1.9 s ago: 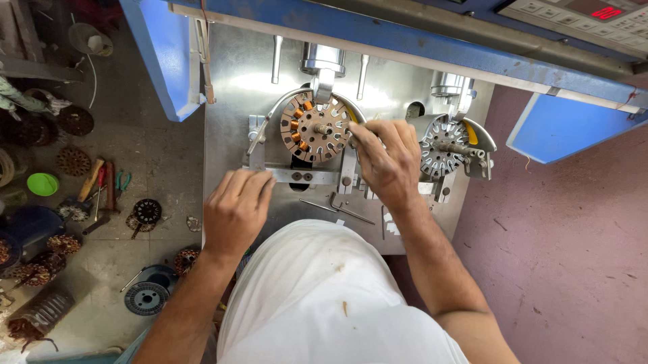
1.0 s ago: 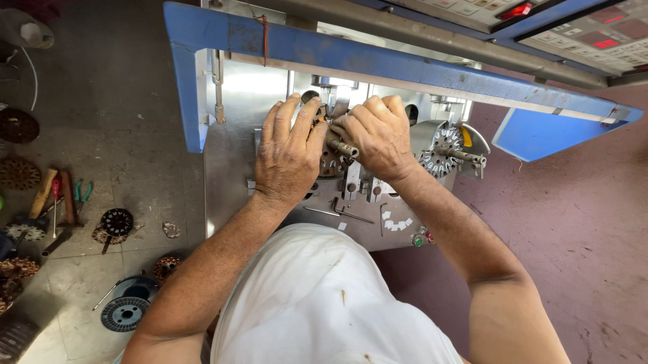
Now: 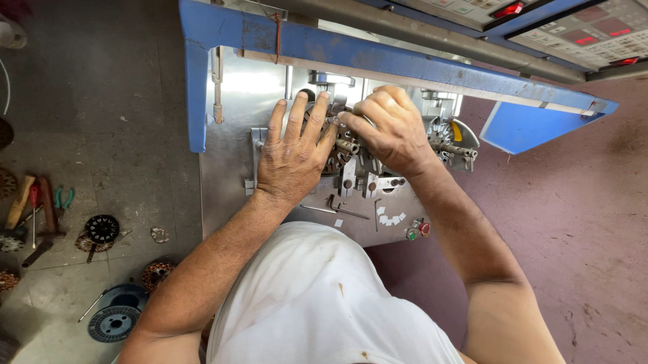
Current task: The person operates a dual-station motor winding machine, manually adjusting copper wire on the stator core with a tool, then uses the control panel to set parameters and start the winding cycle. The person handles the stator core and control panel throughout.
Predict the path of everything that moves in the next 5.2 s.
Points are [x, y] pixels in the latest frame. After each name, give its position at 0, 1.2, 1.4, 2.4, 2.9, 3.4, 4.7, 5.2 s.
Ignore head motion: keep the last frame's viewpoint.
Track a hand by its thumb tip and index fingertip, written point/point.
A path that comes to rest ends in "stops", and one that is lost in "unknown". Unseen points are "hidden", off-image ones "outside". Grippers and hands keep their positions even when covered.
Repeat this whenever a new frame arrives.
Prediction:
thin bent metal hook tool: [376, 214] [376, 214] [376, 214] [376, 214] [377, 217] [379, 215] [339, 139] [339, 140]
left hand: [324, 137]/[331, 122] [321, 136]/[323, 130] [321, 130]/[323, 126] [338, 135]/[334, 132] [341, 135]/[337, 132] [340, 133]/[342, 131] [343, 126]/[342, 124] [340, 123]/[339, 125]
right hand: [351, 118]/[344, 115] [339, 115]/[349, 114] [389, 123]/[384, 125] [340, 226]/[341, 220] [380, 223]/[385, 222] [379, 222]/[383, 220] [350, 163]/[351, 147] [350, 160]/[350, 147]

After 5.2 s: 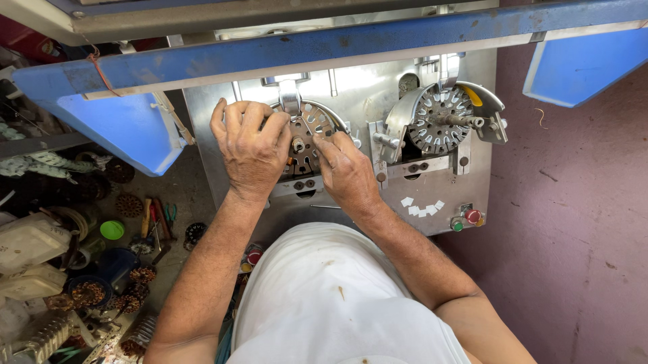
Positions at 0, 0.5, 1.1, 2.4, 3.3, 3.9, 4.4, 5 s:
thin bent metal hook tool: [310, 132] [323, 137] [310, 131] [310, 130] [339, 172] [388, 203] [384, 204] [382, 205]
left hand: [288, 118]/[286, 120] [285, 118]/[280, 122] [279, 120]/[279, 120] [281, 135]/[286, 120] [283, 155]/[285, 120] [262, 244]/[244, 237] [266, 263]/[247, 258] [273, 269]/[244, 247]
right hand: [317, 153]/[315, 138] [325, 152]/[321, 136] [318, 157]/[314, 136] [317, 156]/[313, 139] [350, 194]/[345, 179] [394, 220]/[395, 206] [388, 220]/[391, 207] [388, 222]/[390, 207]

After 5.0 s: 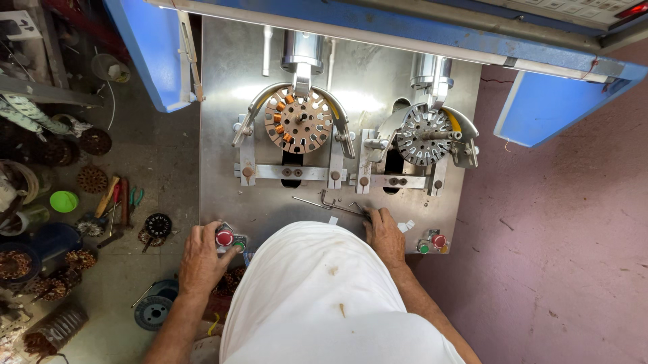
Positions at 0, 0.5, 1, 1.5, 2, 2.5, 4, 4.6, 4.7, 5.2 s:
thin bent metal hook tool: [360, 209] [362, 206] [365, 206] [367, 195] [309, 110] [309, 116] [315, 119] [318, 112] [316, 110] [313, 111]
left hand: [242, 251]/[218, 223] [234, 247]/[221, 225] [232, 246]/[222, 225] [232, 243]/[223, 224] [230, 244]/[221, 223] [231, 246]/[223, 223] [230, 235]/[219, 219] [281, 104]/[284, 103] [285, 103]/[287, 100] [293, 93]/[290, 100]
right hand: [364, 225]/[368, 210] [365, 221]/[369, 208] [366, 219]/[372, 207] [367, 204]/[371, 197] [318, 124]/[320, 114] [321, 127]/[319, 117] [329, 125]/[325, 118] [328, 123]/[330, 117] [327, 124]/[329, 116] [327, 122]/[325, 116]

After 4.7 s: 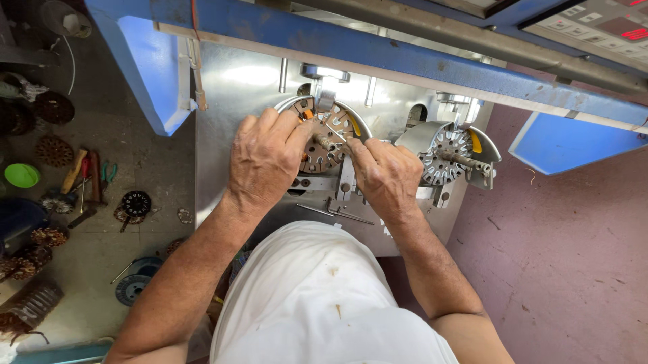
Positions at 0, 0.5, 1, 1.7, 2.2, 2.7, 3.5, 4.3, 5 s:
left hand: [307, 131]/[310, 128] [315, 116]/[310, 123] [320, 116]/[312, 122] [315, 122]/[313, 126] [315, 122]/[312, 127] [315, 115]/[310, 119] [317, 119]/[309, 115] [314, 120]/[309, 111] [310, 114]/[301, 97]
right hand: [348, 150]/[352, 142] [349, 148]/[347, 141] [353, 151]/[348, 141] [355, 143]/[353, 136] [350, 145]/[351, 136] [341, 153]/[345, 142] [343, 151]/[348, 141] [336, 154]/[339, 139] [337, 159]/[342, 142]

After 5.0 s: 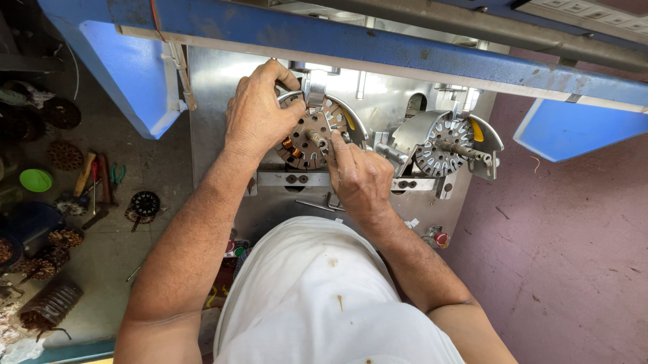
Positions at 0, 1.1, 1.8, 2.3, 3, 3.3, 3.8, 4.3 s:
thin bent metal hook tool: [329, 124] [352, 153] [323, 129] [322, 136] [319, 130] [319, 132] [317, 132] [323, 141]
left hand: [302, 107]/[292, 90] [302, 108]/[293, 87] [300, 108]/[294, 92] [302, 111]/[296, 91] [302, 111]/[296, 93] [302, 110]/[296, 93] [301, 110]/[296, 93] [274, 106]/[261, 86]
right hand: [331, 152]/[334, 134] [348, 173]/[354, 161] [327, 153]/[327, 134] [339, 145]/[338, 139] [341, 141]/[333, 131] [337, 145]/[332, 136] [330, 149]/[328, 139] [335, 156]/[335, 146]

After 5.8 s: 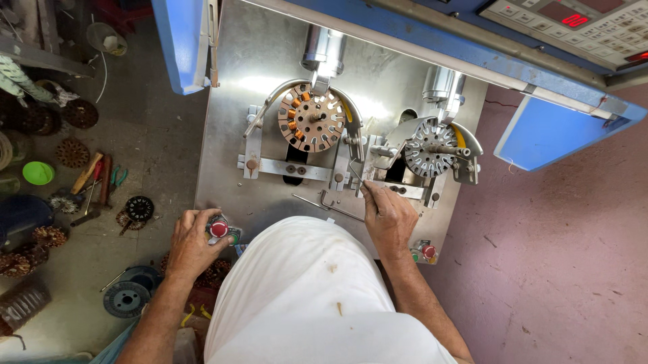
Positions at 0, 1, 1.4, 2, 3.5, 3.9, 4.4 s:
thin bent metal hook tool: [359, 180] [352, 155] [347, 149] [345, 147] [342, 130] [327, 116] [326, 109]
left hand: [234, 243]/[218, 212] [222, 233]/[215, 213] [222, 233]/[215, 215] [223, 233]/[216, 214] [223, 232]/[215, 214] [240, 197]/[234, 187] [293, 124]/[301, 98]
right hand: [363, 188]/[367, 183] [356, 169]/[362, 162] [353, 161]/[357, 154] [350, 159]/[354, 152] [350, 143]/[353, 137] [342, 121]/[339, 113] [342, 115]/[338, 105]

